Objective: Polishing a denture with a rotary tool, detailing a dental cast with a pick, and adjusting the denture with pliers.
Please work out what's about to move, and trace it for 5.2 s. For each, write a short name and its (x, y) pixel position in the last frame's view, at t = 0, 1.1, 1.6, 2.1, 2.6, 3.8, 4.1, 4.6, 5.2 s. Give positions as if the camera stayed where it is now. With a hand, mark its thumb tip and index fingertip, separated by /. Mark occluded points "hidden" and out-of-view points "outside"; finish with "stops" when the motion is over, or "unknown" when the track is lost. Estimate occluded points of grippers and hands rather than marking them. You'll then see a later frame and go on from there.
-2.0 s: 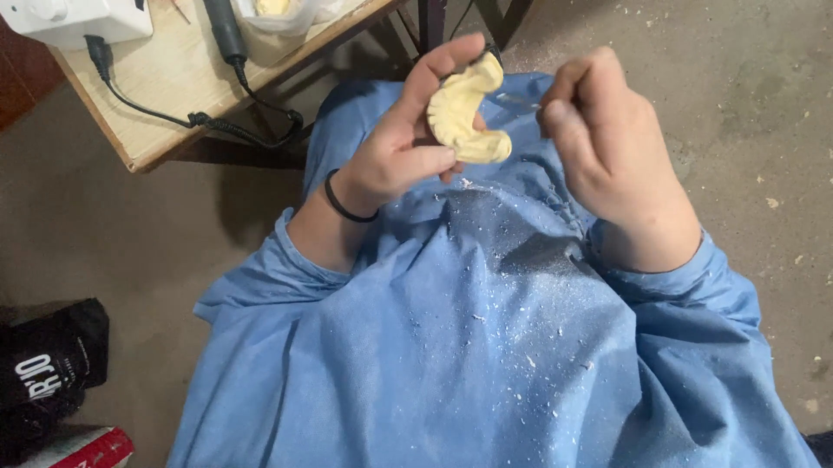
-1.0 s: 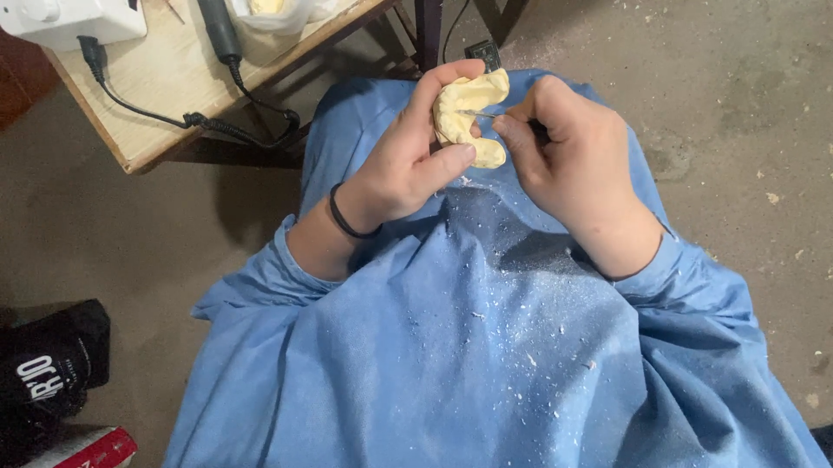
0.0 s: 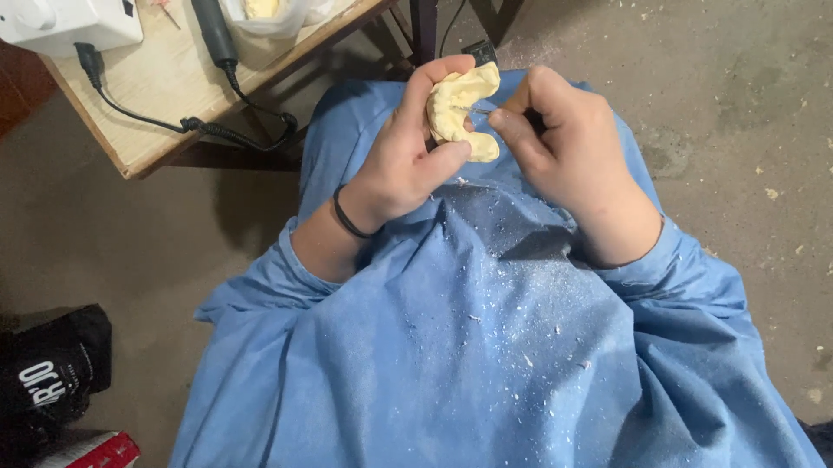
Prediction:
thin metal dental pick: (483, 110) (483, 104) (483, 115) (481, 115) (485, 101) (484, 105) (486, 99) (480, 102) (500, 107)
left hand: (464, 146)/(467, 69) (462, 142)/(464, 75) (466, 148)/(471, 65) (468, 143)/(463, 66) (473, 140)/(457, 64) (467, 141)/(455, 68) (461, 138)/(463, 68) (464, 139)/(465, 64) (455, 146)/(481, 84)
right hand: (496, 116)/(521, 127) (498, 103)/(522, 123) (496, 118)/(521, 129) (495, 117)/(519, 132) (501, 103)/(520, 120) (501, 108)/(524, 120) (499, 105)/(520, 113) (500, 105)/(523, 113) (517, 108)/(537, 107)

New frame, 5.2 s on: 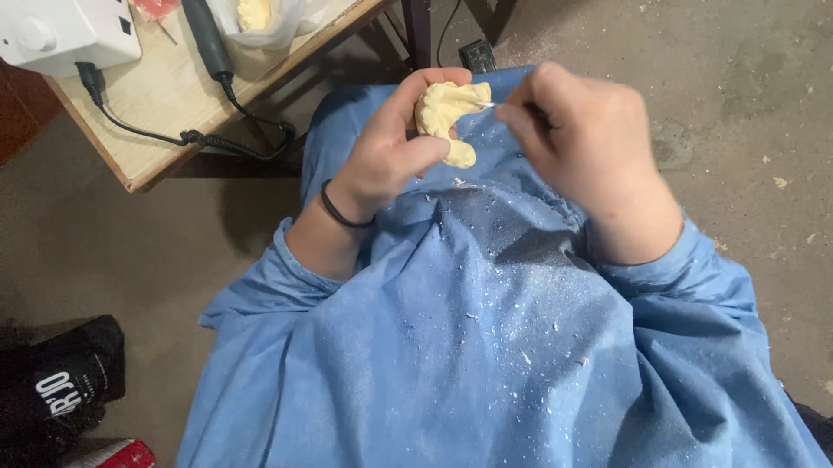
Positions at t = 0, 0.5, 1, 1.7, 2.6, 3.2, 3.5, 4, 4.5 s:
yellow plaster dental cast: (441, 113) (439, 120) (442, 110) (435, 90) (447, 110) (444, 109) (443, 106) stops
thin metal dental pick: (489, 105) (476, 107) (480, 96) (511, 83) (479, 110) (483, 105) (479, 99) (482, 101) (473, 109)
left hand: (446, 146)/(468, 84) (441, 152)/(475, 101) (445, 142)/(462, 74) (451, 124)/(455, 49) (470, 148)/(461, 66) (471, 147)/(452, 70) (469, 141)/(449, 67) (470, 144)/(454, 68) (465, 139)/(441, 69)
right hand: (506, 106)/(526, 104) (491, 92)/(503, 112) (500, 87)/(509, 101) (529, 82)/(531, 87) (492, 115)/(513, 125) (491, 112)/(510, 114) (492, 107)/(511, 109) (496, 101)/(512, 107) (491, 106)/(508, 116)

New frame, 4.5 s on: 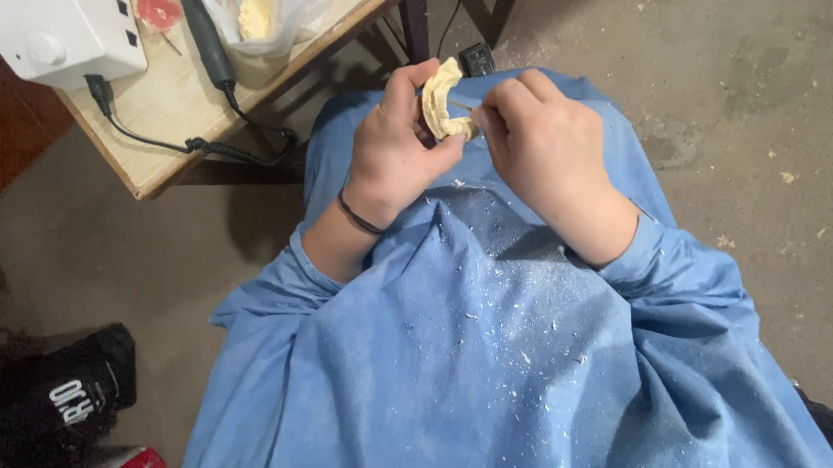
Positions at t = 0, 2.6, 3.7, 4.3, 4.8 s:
yellow plaster dental cast: (436, 101) outside (203, 26) outside outside
left hand: (459, 139)/(434, 71) (335, 7)/outside (246, 31)/outside outside (294, 58)/(253, 20)
right hand: (484, 106)/(500, 115) outside (341, 12)/outside (336, 58)/outside (375, 2)/outside

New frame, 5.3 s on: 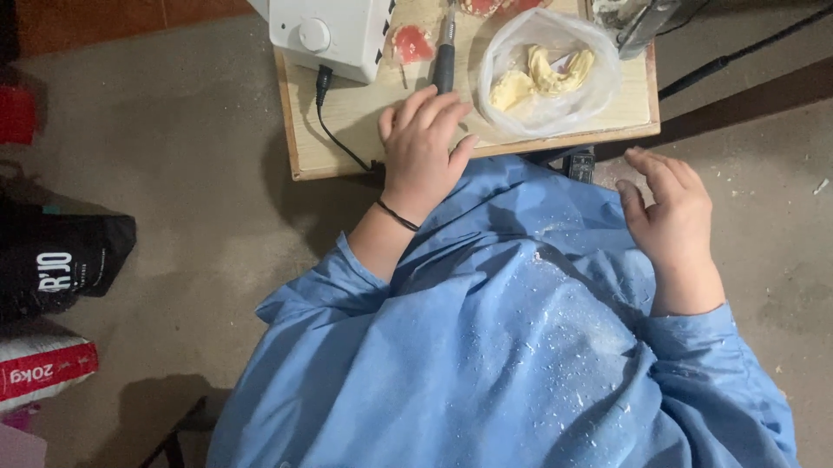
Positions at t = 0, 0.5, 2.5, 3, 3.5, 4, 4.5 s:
small pink denture: (413, 44) (413, 44) (495, 105) (504, 100) (511, 118) (617, 171) (651, 280)
steel pliers: hidden hidden hidden hidden hidden outside (794, 286)
dark gray rotary handpiece: (445, 62) (453, 79) (423, 64) stops
left hand: (474, 134)/(467, 108) (452, 139)/(470, 136) (493, 108)/(507, 91) (503, 101)/(511, 73) (512, 123)/(524, 95) (608, 172)/(640, 145) (641, 278)/(671, 249)
right hand: (626, 179)/(630, 155) (585, 180)/(596, 128) unknown

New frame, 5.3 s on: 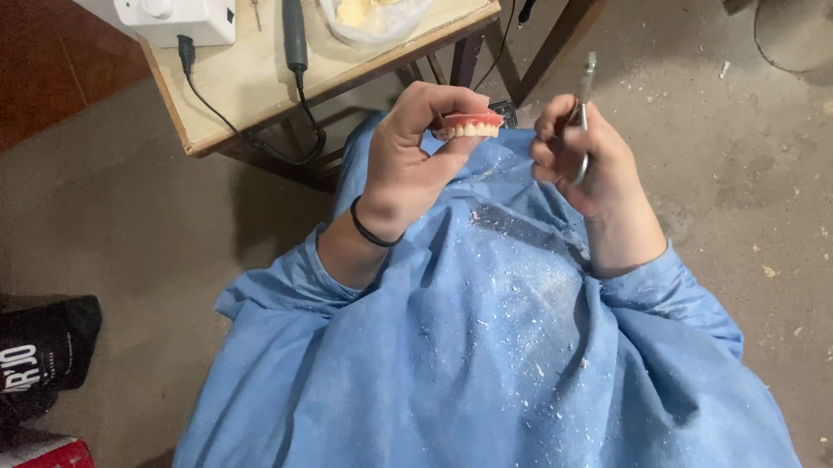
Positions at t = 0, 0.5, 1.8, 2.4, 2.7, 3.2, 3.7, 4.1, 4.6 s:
small pink denture: (470, 125) (461, 123) (467, 135) (458, 122) (463, 135) (461, 127) (472, 147) stops
steel pliers: (581, 112) (536, 148) (515, 175) (542, 138) (515, 179) (504, 185) (522, 188) stops
left hand: (480, 129)/(481, 108) (467, 134)/(463, 86) (471, 135)/(482, 108) (463, 130)/(464, 101) (472, 134)/(472, 108) (471, 138)/(468, 105) (481, 149)/(484, 121) stops
right hand: (558, 141)/(544, 120) (541, 187)/(550, 168) (548, 202)/(509, 201) (580, 167)/(545, 111) (544, 206)/(495, 191) (543, 203)/(500, 201) (536, 210)/(498, 208) (537, 215)/(494, 212) (521, 207)/(505, 223)

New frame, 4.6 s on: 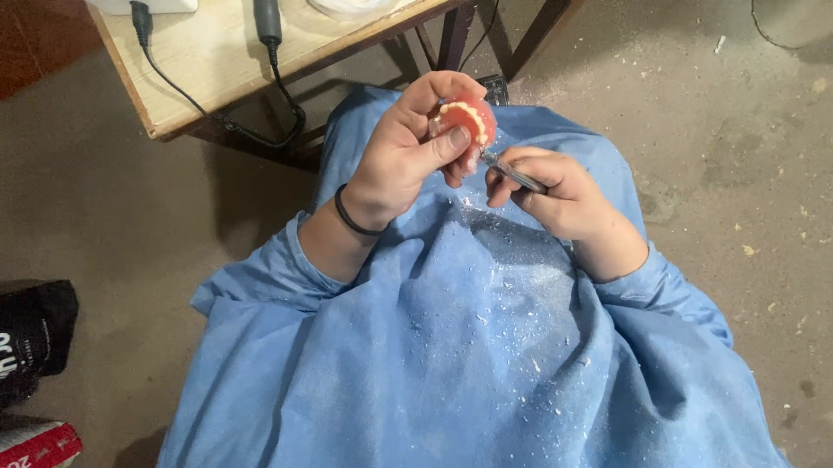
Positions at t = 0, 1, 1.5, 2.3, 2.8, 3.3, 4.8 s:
small pink denture: (465, 125) (467, 154) (483, 147) (463, 155) (458, 165) (461, 177) hidden
steel pliers: (514, 173) (540, 101) (529, 110) (513, 161) (512, 168) (517, 177) (514, 134)
left hand: (473, 131)/(480, 100) (469, 167)/(471, 125) (483, 138)/(496, 123) (465, 138)/(471, 125) (468, 149)/(479, 142) (478, 163)/(486, 157) (468, 120)/(477, 123)
right hand: (513, 189)/(496, 206) (519, 146)/(502, 125) (492, 173)/(502, 160) (544, 183)/(490, 177) (548, 188)/(490, 182) (534, 187)/(498, 196) (554, 160)/(530, 137)

